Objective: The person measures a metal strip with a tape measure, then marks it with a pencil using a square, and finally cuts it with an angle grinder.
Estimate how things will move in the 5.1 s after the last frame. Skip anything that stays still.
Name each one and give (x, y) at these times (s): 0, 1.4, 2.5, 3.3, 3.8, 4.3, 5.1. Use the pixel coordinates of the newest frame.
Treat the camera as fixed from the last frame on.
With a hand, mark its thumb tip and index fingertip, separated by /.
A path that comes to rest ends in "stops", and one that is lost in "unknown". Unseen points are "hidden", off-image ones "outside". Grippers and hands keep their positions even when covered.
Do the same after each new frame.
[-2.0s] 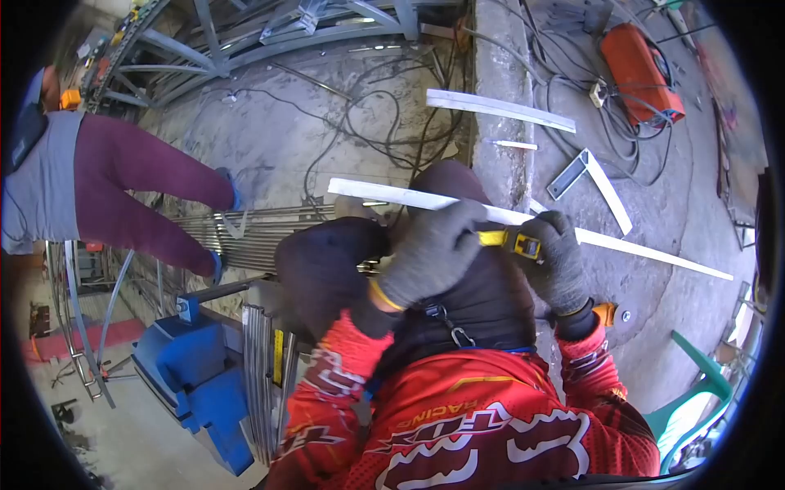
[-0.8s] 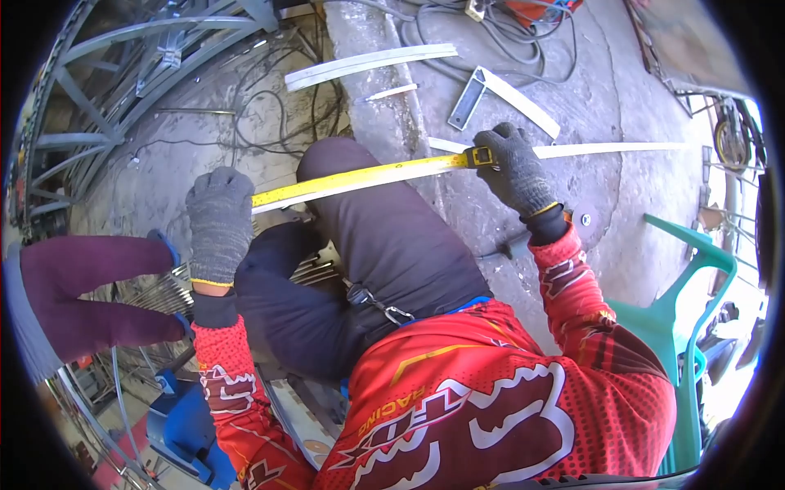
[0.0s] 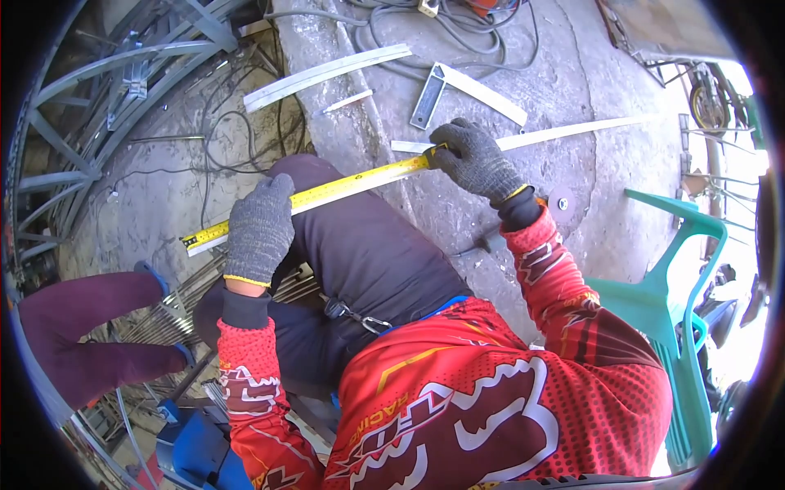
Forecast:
yellow and black tape measure: (434, 157) (367, 176) (369, 175) (368, 174) (368, 174) (369, 172) (363, 174)
long metal strip: (411, 171) (355, 192) (355, 191) (355, 191) (354, 191) (355, 191) (349, 193)
left hand: (284, 201)/(282, 195) (255, 212)/(255, 206) (276, 202)/(275, 199) (279, 203)/(278, 195) stops
right hand: (440, 155)/(440, 143) (368, 177)/(371, 163) (371, 176)/(372, 159) (367, 176)/(371, 162) (367, 175)/(370, 162) (365, 177)/(374, 163) (361, 181)/(369, 161)

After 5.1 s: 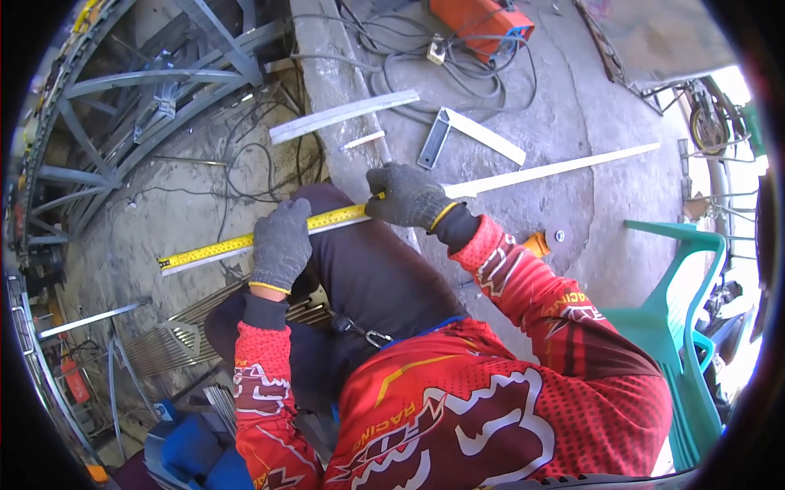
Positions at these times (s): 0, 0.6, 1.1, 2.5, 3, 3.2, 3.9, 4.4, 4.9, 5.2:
yellow and black tape measure: (374, 203) (391, 198) (386, 195) (393, 197) (399, 209) (399, 205) (393, 200) (397, 196) stops
white marker pen: (363, 140) (352, 144) (336, 154) (427, 169) (422, 172) (422, 169) (420, 161) (425, 185) (427, 186) (441, 208)
left hand: (300, 222)/(301, 215) (299, 225)/(303, 211) (302, 224)/(302, 214) (306, 214)/(302, 211) (314, 226)/(308, 220) (316, 225)/(312, 211) (182, 256)/(176, 249) (201, 251)/(196, 244) (293, 223)/(286, 218) (324, 215)/(318, 210)
right hand: (373, 209)/(380, 192) (353, 153)/(347, 144) (349, 157)/(336, 150) (421, 200)/(412, 195) (414, 222)/(409, 189) (415, 215)/(410, 188) (412, 212)/(407, 184) (411, 208)/(407, 177) (412, 210)/(409, 176) (443, 202)/(435, 176)

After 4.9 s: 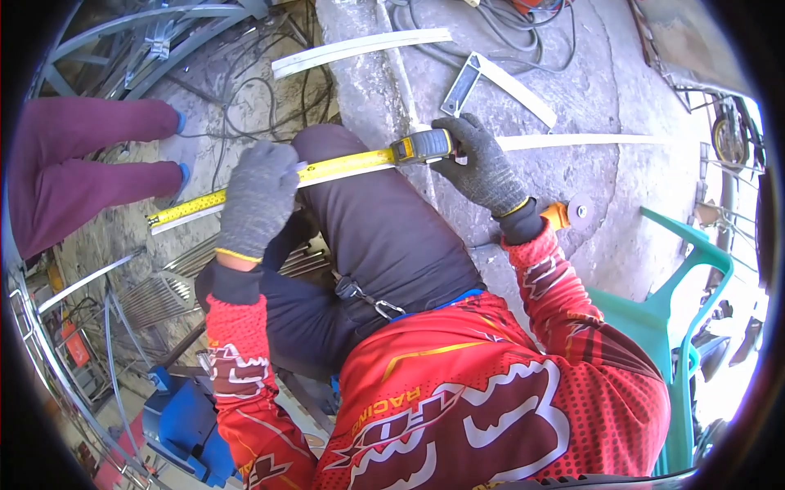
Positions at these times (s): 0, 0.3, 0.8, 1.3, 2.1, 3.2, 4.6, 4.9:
long metal strip: (390, 167) (389, 166) (389, 166) (389, 166) (389, 164) (371, 166) stops
white marker pen: (456, 137) (470, 165) (511, 205) (412, 211) (400, 199) stops
left hand: (294, 170)/(285, 165) (332, 162)/(324, 155) (344, 159)/(335, 153) (349, 161)/(343, 153) stops
right hand: (436, 163)/(438, 124) (474, 158)/(467, 127) (470, 178)/(451, 184) (385, 212)/(389, 195) (379, 195)/(384, 186) (377, 194)/(372, 187) stops

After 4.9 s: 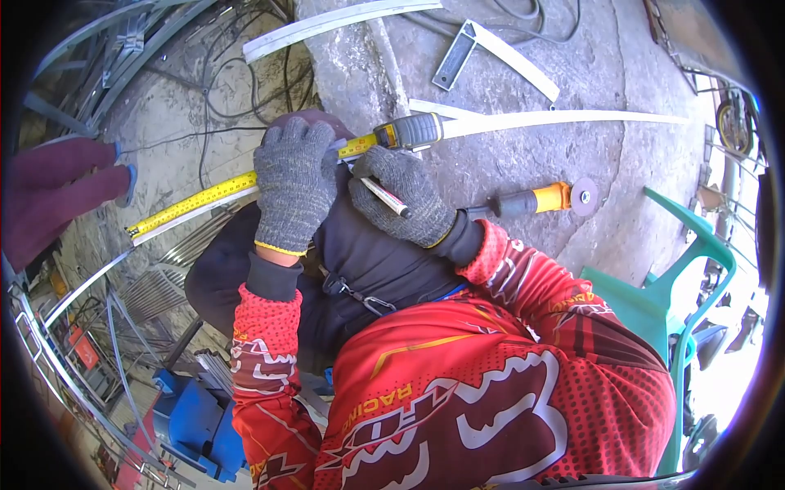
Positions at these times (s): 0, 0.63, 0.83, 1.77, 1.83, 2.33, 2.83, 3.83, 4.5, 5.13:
long metal strip: (350, 158) (355, 156) (355, 156) (353, 158) (353, 157) (372, 153) (373, 154) (374, 153) (363, 155) (360, 156)
white marker pen: (383, 195) (386, 195) (384, 194) (382, 193) (383, 194) (398, 199) (484, 147) (396, 199) (384, 195) (383, 194)
right hand: (357, 192)/(358, 181) (358, 192)/(363, 182) (358, 189)/(363, 183) (354, 195)/(355, 187) (356, 193)/(357, 185) (367, 195)/(372, 184) (440, 116)/(444, 98) (369, 199)/(373, 182) (360, 191)/(362, 179) (360, 190)/(357, 182)

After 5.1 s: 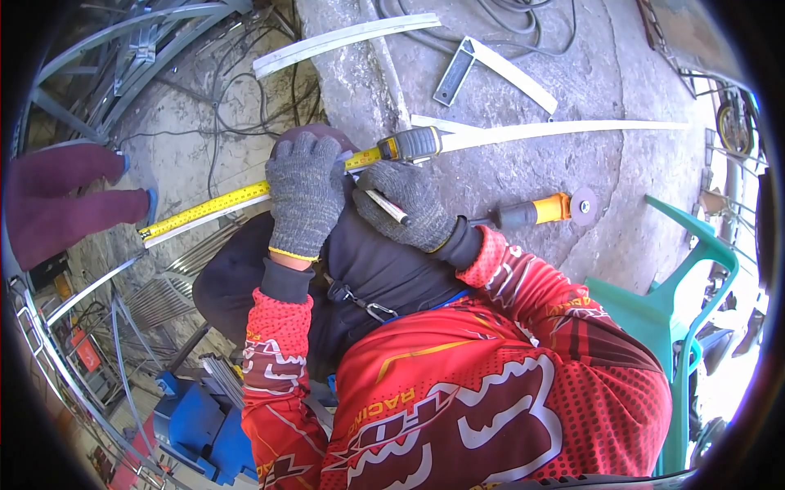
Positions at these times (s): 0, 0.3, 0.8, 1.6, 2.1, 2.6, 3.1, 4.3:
yellow and black tape measure: (410, 145) (410, 144) (410, 143) (410, 143) (393, 140) (403, 131) (368, 138) (499, 106)
long metal strip: (363, 169) (363, 168) (360, 169) (376, 166) (364, 162) (375, 157) (356, 160) (389, 152)
white marker pen: (385, 205) (384, 204) (384, 204) (440, 214) (409, 151) (423, 141) (385, 146) hidden
left hand: (339, 162)/(330, 157) (339, 162)/(331, 157) (336, 164)/(329, 156) (338, 157)/(329, 156) (299, 161)/(289, 162) (155, 204)/(147, 207) (141, 209)/(137, 210) (275, 248)/(274, 234)
right hand: (363, 201)/(360, 193) (361, 197)/(361, 190) (362, 201)/(358, 193) (391, 197)/(390, 178) (381, 160)/(393, 125) (390, 140)/(401, 117) (367, 143)/(374, 118) (501, 82)/(508, 66)

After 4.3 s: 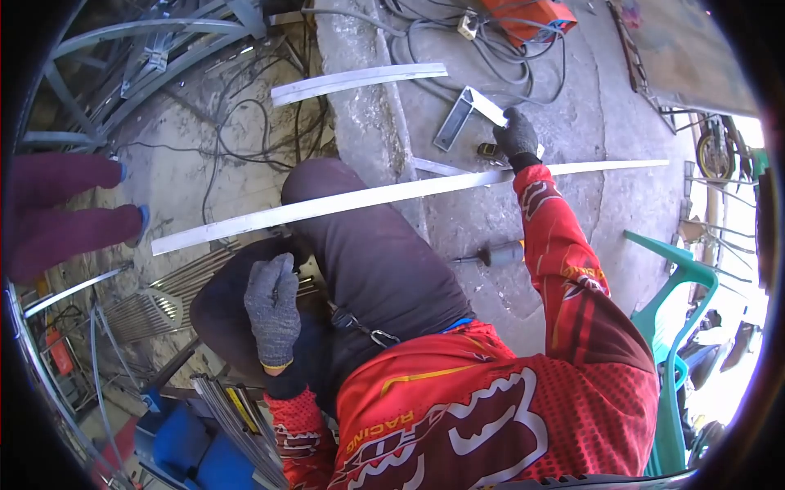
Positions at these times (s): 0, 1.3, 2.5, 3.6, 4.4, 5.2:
long metal strip: (395, 192) (395, 192) (387, 190) (285, 207) (288, 205) (313, 202)
white marker pen: hidden (518, 93) (429, 182) (327, 175) (340, 173) (348, 188)
metal try square: (483, 107) (478, 46) (307, 224) (310, 232) (312, 225) (293, 226)
left hand: (288, 272)/(288, 259) (338, 232)/(317, 197) (209, 216)/(206, 184) (225, 245)/(228, 243) (262, 192)/(256, 176) (248, 198)/(239, 175)
right hand: (496, 130)/(503, 115) (515, 91)/(517, 74) (411, 197)/(408, 178) (306, 189)/(302, 165) (314, 182)/(310, 164) (323, 192)/(311, 173)

